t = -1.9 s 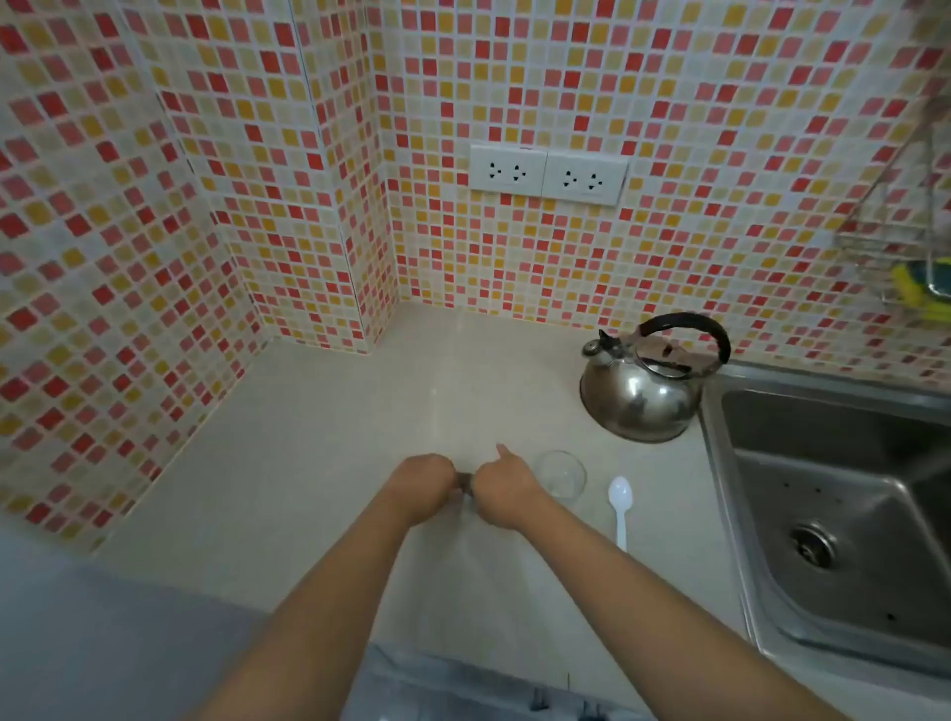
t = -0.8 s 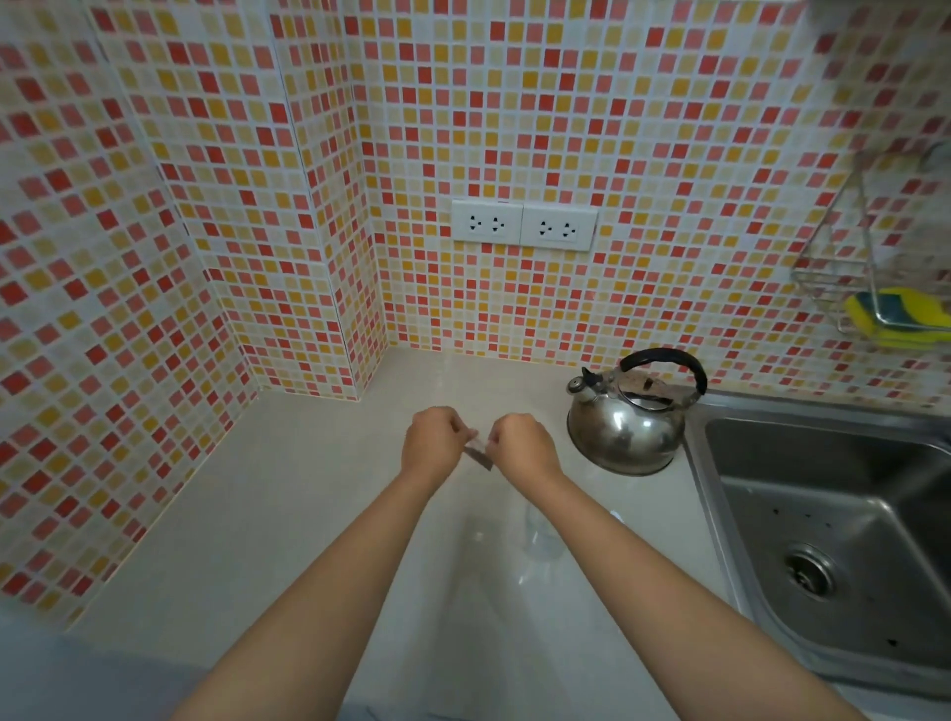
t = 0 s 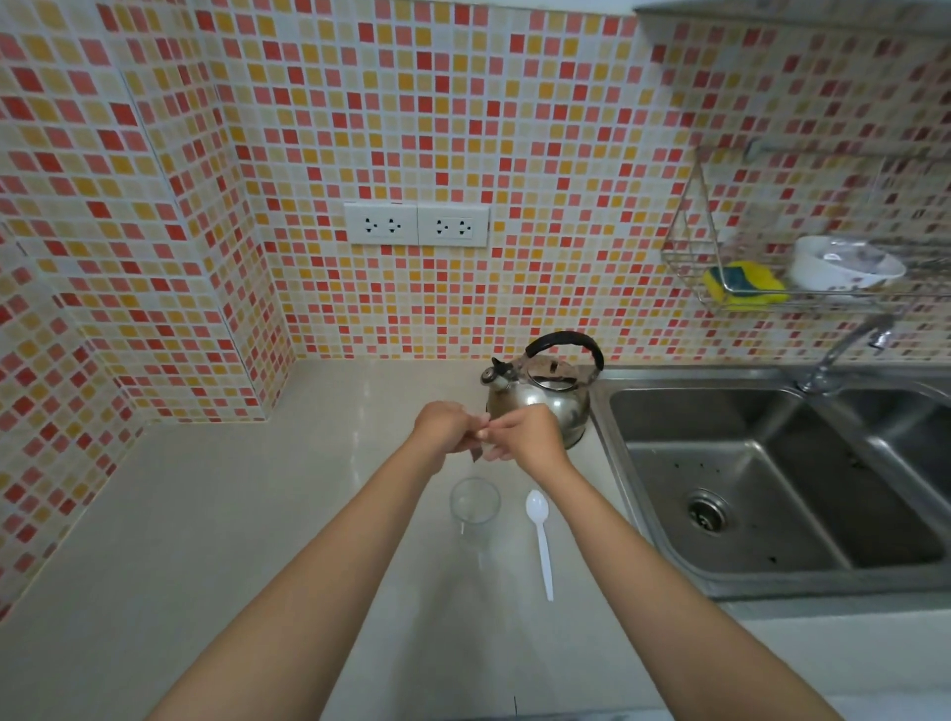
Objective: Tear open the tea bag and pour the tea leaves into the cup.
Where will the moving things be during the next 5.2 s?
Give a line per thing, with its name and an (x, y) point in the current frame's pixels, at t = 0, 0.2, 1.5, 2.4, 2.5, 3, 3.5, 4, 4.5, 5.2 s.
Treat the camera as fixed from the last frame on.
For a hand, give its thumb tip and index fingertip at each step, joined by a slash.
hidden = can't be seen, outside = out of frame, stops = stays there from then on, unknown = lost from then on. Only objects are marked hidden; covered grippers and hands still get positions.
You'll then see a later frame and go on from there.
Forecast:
small clear plastic tea bag: (480, 444) (483, 449) (476, 456) (486, 445) (488, 443) (490, 441) (483, 445) (468, 449) (447, 462) (457, 468)
white plastic spoon: (542, 540) (542, 540) (542, 540) (542, 540) (542, 540) (542, 540) (542, 540) (542, 540) (550, 539) (521, 472)
left hand: (486, 418)/(484, 425) (487, 424)/(484, 431) (490, 428)/(482, 442) (478, 444)/(471, 447) (481, 442)/(474, 444) (486, 438)/(504, 427) (499, 458)/(493, 413) (483, 457)/(480, 421) (464, 471)/(461, 433) (467, 480)/(473, 441)
right hand: (482, 436)/(484, 440) (491, 435)/(491, 441) (483, 438)/(482, 453) (497, 437)/(495, 455) (497, 434)/(497, 452) (500, 434)/(507, 448) (492, 433)/(495, 443) (510, 424)/(515, 433) (548, 543)/(557, 544) (525, 471)/(517, 464)

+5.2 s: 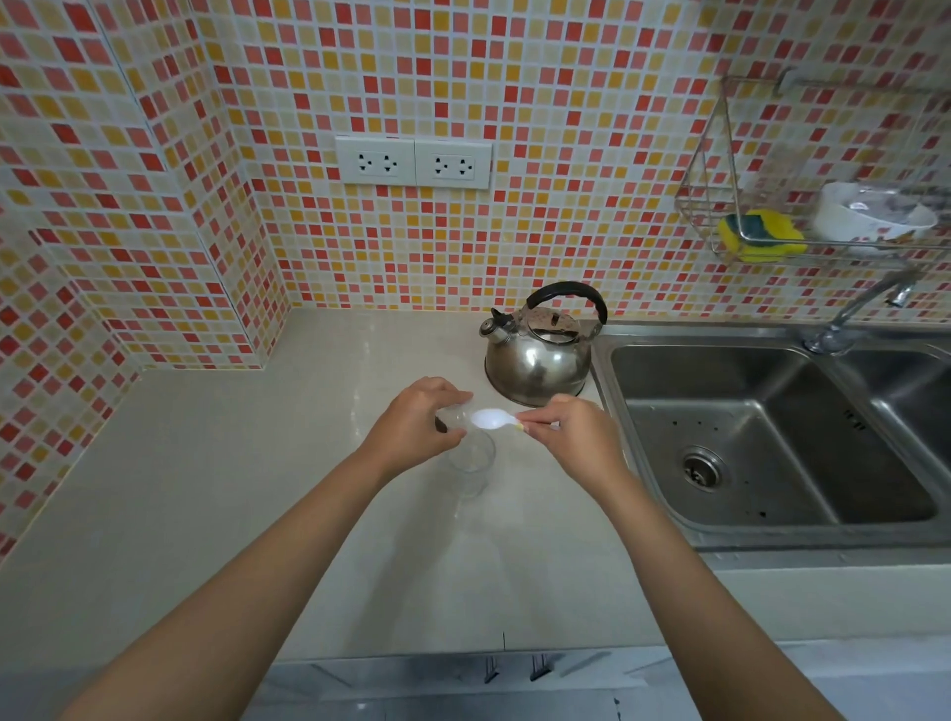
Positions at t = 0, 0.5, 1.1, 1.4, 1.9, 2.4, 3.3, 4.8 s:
small clear plastic tea bag: (452, 418) (460, 437) (475, 452) (480, 462) (483, 465) (483, 456) (481, 439) (470, 434)
white plastic spoon: (516, 421) (516, 436) (521, 444) (521, 449) (529, 454) (529, 455) (529, 447) (546, 506)
left hand: (462, 430)/(469, 391) (457, 444)/(471, 413) (454, 425)/(463, 432) (461, 428)/(469, 433) (475, 443)/(481, 437) (482, 446)/(485, 441) (444, 428)/(454, 430) (461, 417)/(460, 416)
right hand: (521, 421)/(512, 414) (525, 437)/(517, 426) (531, 441)/(523, 431) (530, 447)/(518, 436) (524, 451)/(518, 441) (522, 451)/(516, 441) (542, 457)/(535, 453) (484, 417)/(480, 419)

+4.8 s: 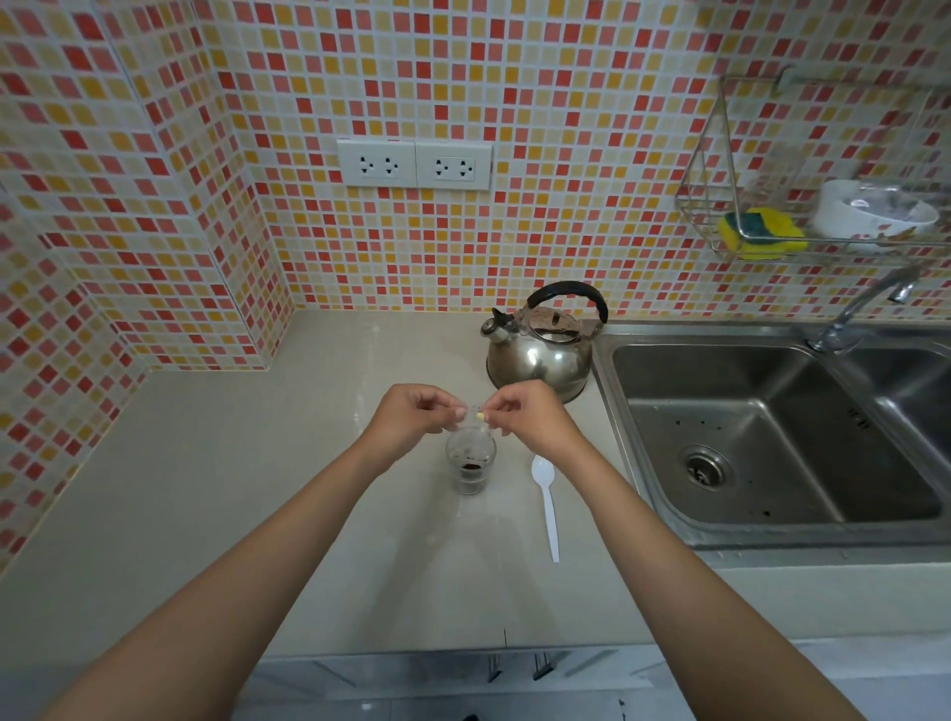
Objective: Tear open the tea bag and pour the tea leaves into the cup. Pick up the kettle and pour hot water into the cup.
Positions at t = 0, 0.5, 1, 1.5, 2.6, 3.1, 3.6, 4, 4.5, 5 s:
small clear plastic tea bag: (471, 433) (471, 436) (474, 433) (477, 401) (381, 484) (389, 485) stops
steel kettle with black handle: (539, 354) (539, 354) (539, 354) (539, 354) (539, 354) (539, 354) (537, 355) (538, 359) (540, 351) (571, 360)
left hand: (462, 415)/(461, 414) (467, 415)/(469, 415) (471, 407)/(471, 409) (466, 413)/(464, 414) (366, 490)/(369, 481) (378, 425)/(379, 421) (508, 324)/(500, 302) (499, 316)/(497, 319) (493, 303)/(490, 309) (501, 318)/(498, 294)
right hand: (484, 416)/(480, 417) (480, 414)/(475, 414) (489, 407)/(481, 414) (503, 399)/(499, 399) (410, 480)/(404, 475) (410, 462)/(414, 440) (546, 315)/(556, 280) (557, 303)/(540, 297) (549, 292)/(534, 274) (549, 293)/(527, 270)

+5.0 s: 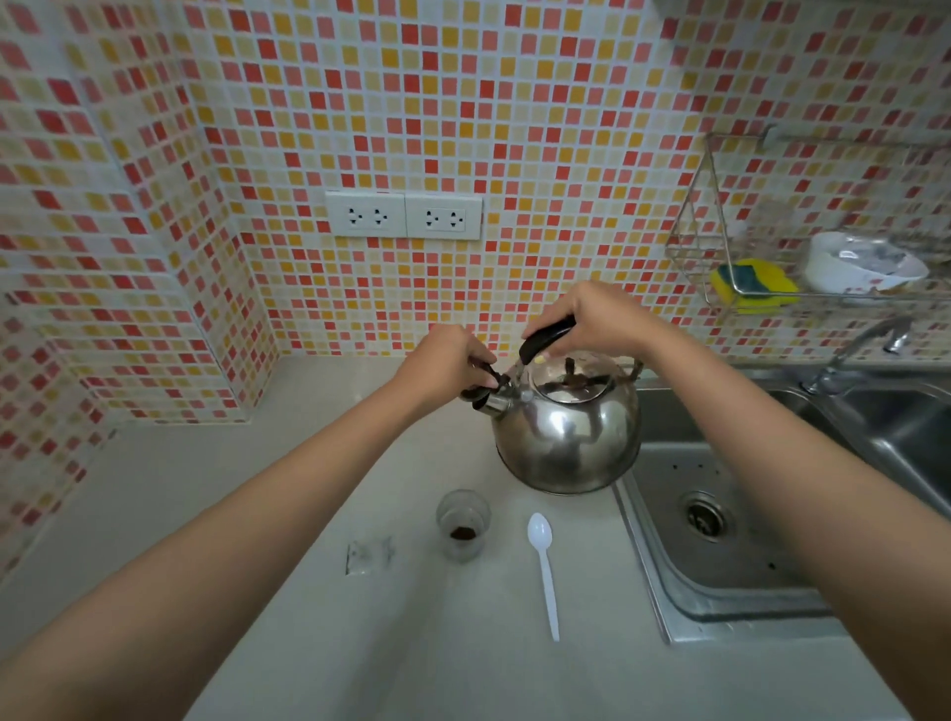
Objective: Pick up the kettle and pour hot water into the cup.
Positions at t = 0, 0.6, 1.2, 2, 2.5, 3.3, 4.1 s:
steel kettle with black handle: (568, 419) (579, 507) (584, 508) (584, 508) (588, 508) (594, 510) (597, 512)
left hand: (494, 380)/(490, 353) (485, 482)/(482, 452) (486, 493)/(483, 464) stops
right hand: (544, 356)/(520, 331) (523, 449)/(504, 426) (515, 457)/(495, 440) (510, 458)/(492, 444) (510, 455)/(492, 442) (516, 455)/(496, 444) (518, 455)/(498, 444)

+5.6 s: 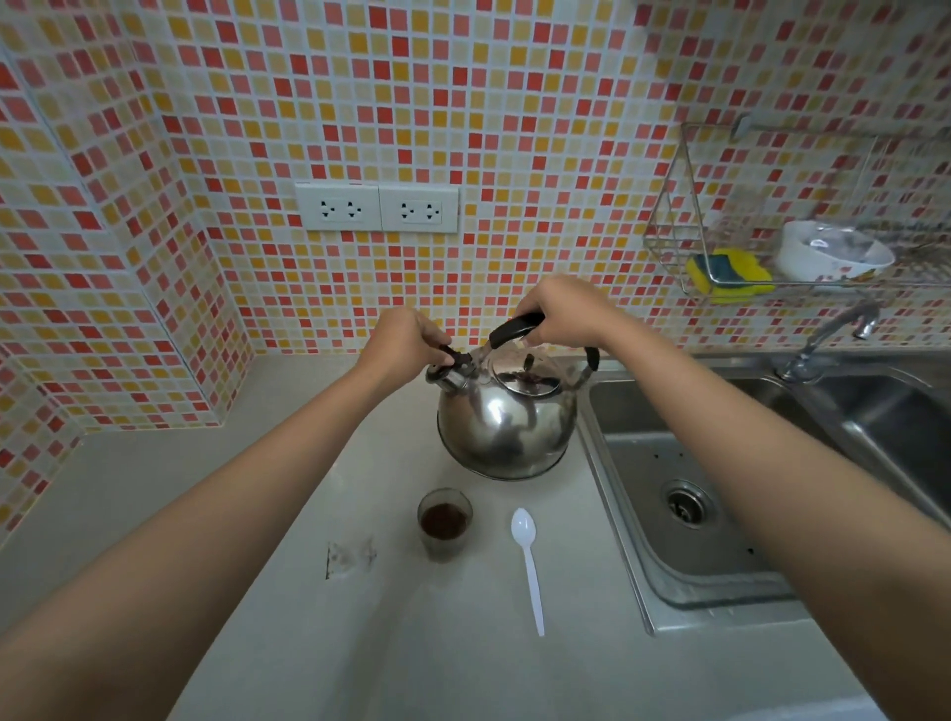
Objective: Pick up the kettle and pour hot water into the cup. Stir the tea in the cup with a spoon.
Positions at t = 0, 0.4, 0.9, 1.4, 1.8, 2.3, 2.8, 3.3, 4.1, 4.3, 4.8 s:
white plastic spoon: (530, 566) (530, 566) (530, 566) (530, 566) (530, 566) (530, 563) (534, 551) (496, 460) (451, 484) (461, 490) (454, 494)
left hand: (451, 357)/(448, 340) (446, 361)/(441, 350) (449, 359)/(451, 355) (443, 379)/(436, 369) (436, 461)/(434, 440) (444, 564)/(433, 496) (447, 559)/(433, 495) (446, 558)/(434, 494) (448, 557)/(435, 494) (445, 558)/(433, 494) (446, 560)/(443, 498)
right hand: (526, 341)/(521, 336) (520, 339)/(504, 343) (523, 339)/(505, 341) (527, 336)/(507, 329) (515, 371)/(499, 354) (528, 551)/(526, 546) (538, 565)/(540, 568) (519, 469)/(513, 474) (439, 482)/(440, 495) (449, 497)/(459, 517) (442, 503)/(445, 518)

